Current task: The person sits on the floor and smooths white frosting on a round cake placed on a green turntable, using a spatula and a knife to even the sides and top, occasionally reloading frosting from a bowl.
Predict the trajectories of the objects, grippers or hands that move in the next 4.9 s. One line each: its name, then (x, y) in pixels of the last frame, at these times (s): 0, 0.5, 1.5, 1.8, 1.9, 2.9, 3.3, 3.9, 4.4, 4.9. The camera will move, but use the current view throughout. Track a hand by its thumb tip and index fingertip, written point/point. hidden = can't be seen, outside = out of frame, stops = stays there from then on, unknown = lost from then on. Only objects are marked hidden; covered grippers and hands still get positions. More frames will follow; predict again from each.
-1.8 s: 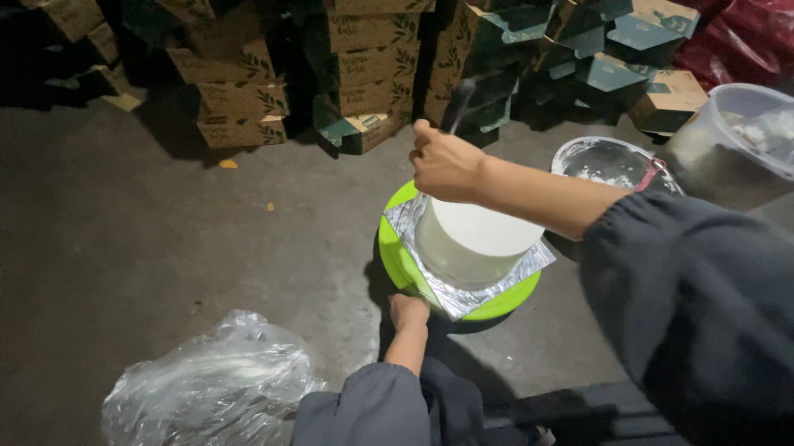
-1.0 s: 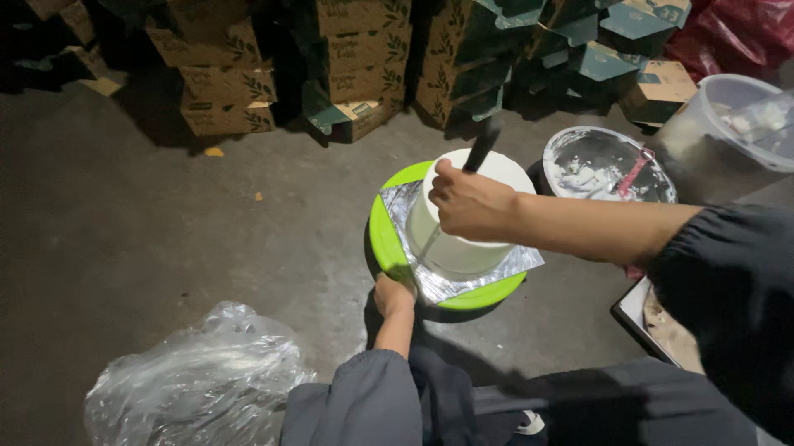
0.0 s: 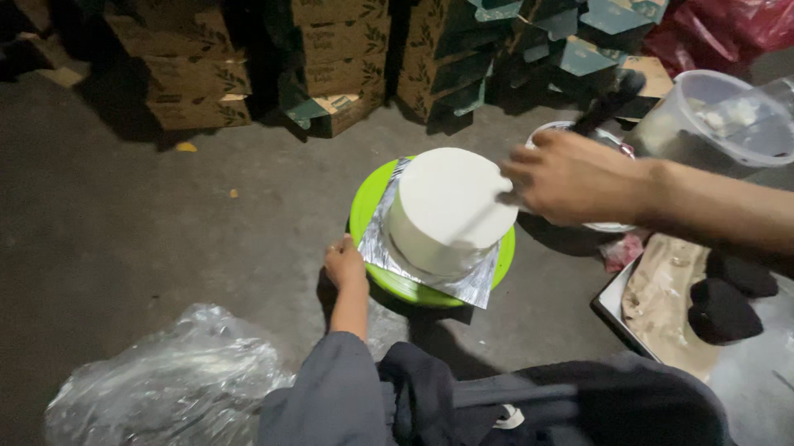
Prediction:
white frosted cake on foil board: (449, 213) (445, 221) (439, 214) (440, 212) (439, 212) (437, 221) (438, 220) (434, 222) (434, 221) (433, 216)
black-handled icing spatula: (558, 149) (409, 147) (469, 214) (500, 216) (516, 212) (393, 137) (396, 134) (402, 149) (411, 178) (425, 193)
left hand: (347, 231)/(346, 240) (401, 284)/(397, 288) (377, 266)/(371, 265) (368, 258)/(358, 255) (362, 251)/(352, 248) (390, 270)/(383, 269) (392, 269)/(382, 268) (387, 267)/(381, 265) (383, 263)/(376, 258) (379, 258)/(374, 256)
right hand: (532, 208)/(497, 195) (396, 178)/(407, 172) (483, 239)/(488, 228) (508, 243)/(514, 230) (526, 241)/(528, 229) (393, 172)/(406, 163) (391, 162)/(402, 155) (400, 178)/(412, 173) (417, 200)/(426, 190) (435, 214)/(444, 208)

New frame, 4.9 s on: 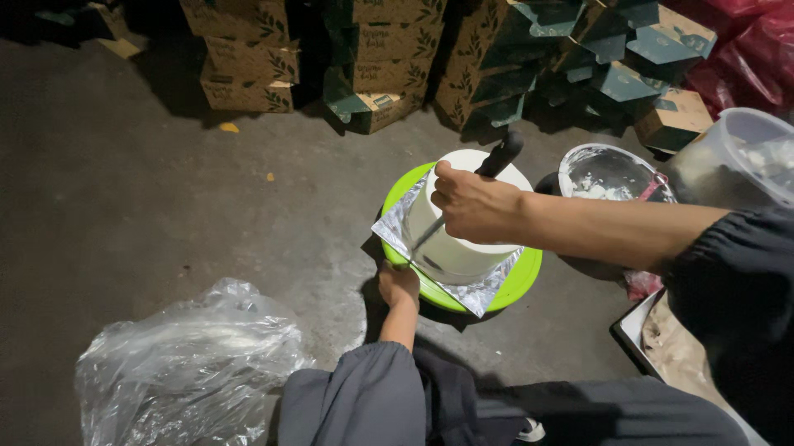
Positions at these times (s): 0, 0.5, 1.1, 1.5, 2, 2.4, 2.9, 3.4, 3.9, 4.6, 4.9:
white frosted cake on foil board: (466, 221) (462, 212) (460, 213) (461, 212) (458, 217) (460, 215) (466, 213) (461, 207) (460, 205) (462, 213) (453, 213)
green turntable: (459, 248) (457, 248) (450, 252) (449, 254) (455, 249) (455, 250) (455, 249) (451, 248) (449, 248) (441, 257) (436, 255)
black-handled icing spatula: (463, 197) (489, 214) (560, 219) (622, 201) (457, 136) (429, 156) (451, 190) (477, 207) (515, 209) (578, 205) (682, 194)
left hand: (401, 258)/(396, 256) (395, 245)/(377, 232) (380, 225)/(371, 210) (360, 222)/(350, 233) (419, 276)/(412, 295) (427, 284)/(421, 285) (416, 280)/(409, 282) (406, 272)/(395, 272) (383, 250)/(369, 242) (371, 213)/(367, 204) (364, 213)/(353, 210)
right hand: (471, 219)/(479, 214) (499, 235)/(504, 226) (558, 246)/(544, 227) (618, 232)/(597, 217) (439, 177)/(448, 174) (427, 183)/(437, 176) (460, 216)/(468, 204) (491, 226)/(496, 217) (528, 238)/(534, 228) (579, 233)/(569, 217) (673, 222)/(625, 201)

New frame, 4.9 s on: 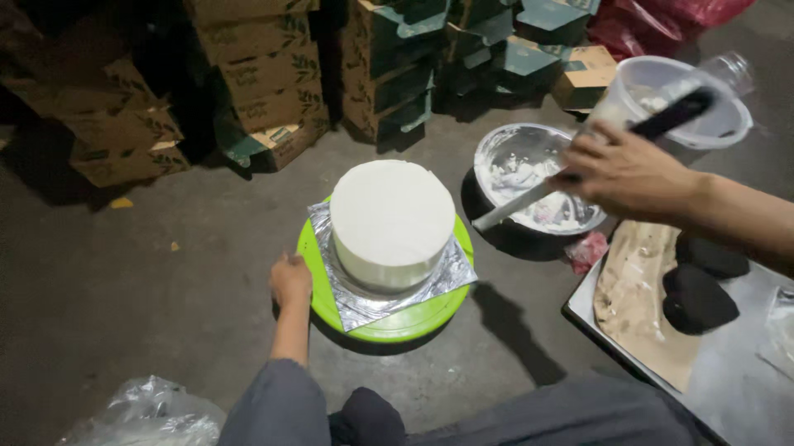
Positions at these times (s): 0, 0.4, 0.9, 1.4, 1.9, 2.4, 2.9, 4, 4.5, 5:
white frosted cake on foil board: (391, 225) (373, 225) (397, 224) (410, 229) (410, 228) (409, 227) (408, 224) (408, 229) (404, 226) (408, 221)
green turntable: (385, 273) (373, 267) (387, 260) (401, 262) (399, 261) (397, 261) (396, 260) (392, 262) (389, 262) (395, 260)
black-handled icing spatula: (589, 162) (573, 200) (406, 167) (324, 155) (339, 178) (366, 207) (388, 222) (483, 230) (567, 181) (375, 147)
left hand: (297, 251)/(287, 250) (324, 300)/(327, 308) (351, 298)/(346, 301) (380, 306)/(362, 307) (376, 306)/(360, 302) (363, 298)/(347, 295) (355, 297)/(340, 289) (316, 258)/(304, 250) (320, 270)/(308, 265) (348, 295)/(340, 296)
right hand: (588, 191)/(540, 180) (586, 212)/(559, 196) (414, 184)/(398, 182) (323, 189)/(331, 180) (349, 210)/(354, 196) (381, 230)/(386, 220) (408, 238)/(406, 226) (505, 250)/(468, 240) (574, 214)/(514, 208) (370, 174)/(358, 165)

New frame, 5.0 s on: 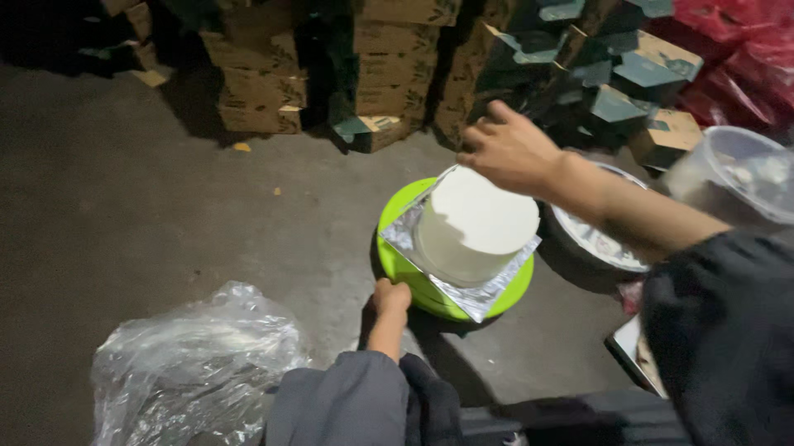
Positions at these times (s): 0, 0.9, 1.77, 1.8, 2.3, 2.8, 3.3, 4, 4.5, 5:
black-handled icing spatula: (484, 146) (449, 162) (489, 217) (494, 218) (467, 142) (458, 147) (459, 174) (470, 210) (473, 216) (475, 220)
left hand: (405, 277)/(396, 277) (411, 280)/(402, 276) (400, 264)/(393, 258) (398, 260)/(388, 255) (417, 282)/(402, 288) (429, 297)/(420, 294) (428, 291)/(416, 288) (405, 263)/(384, 261) (411, 271)/(395, 276) (421, 269)/(409, 267)
right hand: (474, 168)/(464, 159) (444, 188)/(451, 180) (493, 232)/(490, 221) (503, 236)/(498, 226) (443, 169)/(452, 168) (439, 179)/(453, 178) (452, 197)/(459, 192) (471, 230)/(475, 220) (474, 240)/(477, 229) (477, 240)/(482, 230)

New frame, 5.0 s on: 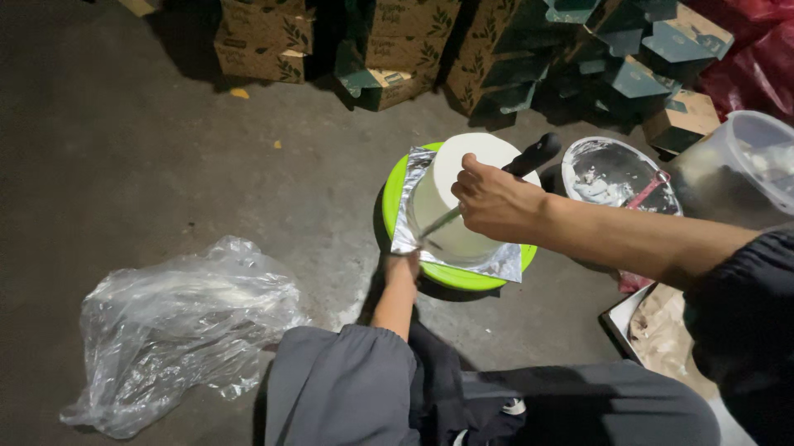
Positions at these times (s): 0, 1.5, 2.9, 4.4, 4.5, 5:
black-handled icing spatula: (488, 188) (512, 196) (515, 194) (526, 206) stops
left hand: (422, 236)/(409, 234) (422, 249)/(416, 250) (409, 248)/(400, 250) (403, 249)/(385, 248) (403, 244)/(383, 243) (409, 251)/(397, 257)
right hand: (487, 210)/(494, 199) (511, 219)/(516, 210) (514, 216)/(525, 210) (525, 230)/(534, 224) stops

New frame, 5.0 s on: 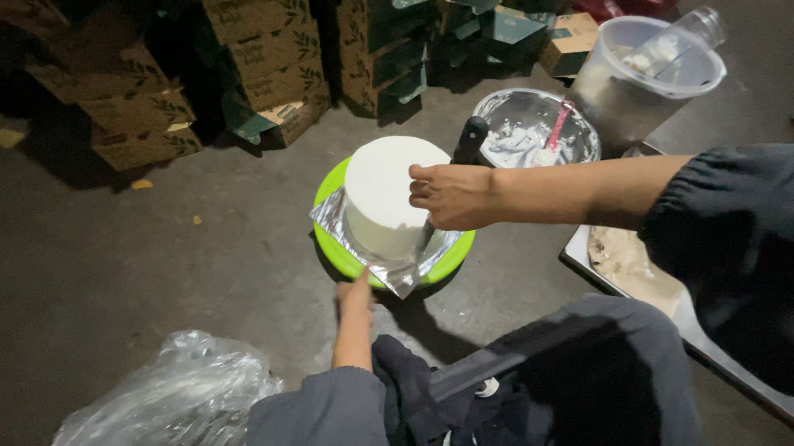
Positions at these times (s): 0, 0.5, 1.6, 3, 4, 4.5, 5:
white frosted cake on foil board: (396, 198) (390, 197) (384, 191) (398, 191) (364, 203) (350, 210) (361, 197)
green turntable: (393, 227) (393, 226) (393, 228) (391, 231) (365, 234) (356, 239) (361, 230)
black-handled icing spatula: (448, 190) (449, 187) (449, 171) (469, 161) (556, 193) (546, 211) (569, 264)
left hand: (370, 266)/(362, 275) (374, 266)/(363, 274) (362, 264)/(352, 266) (345, 261)/(329, 263) (324, 282)/(299, 280) (321, 289)/(312, 285) (346, 281)/(330, 278)
right hand: (456, 212)/(462, 203) (453, 213)/(462, 204) (456, 196)/(460, 189) (473, 187)/(478, 180) (561, 207)/(554, 189) (548, 228)/(555, 203) (575, 285)/(579, 267)

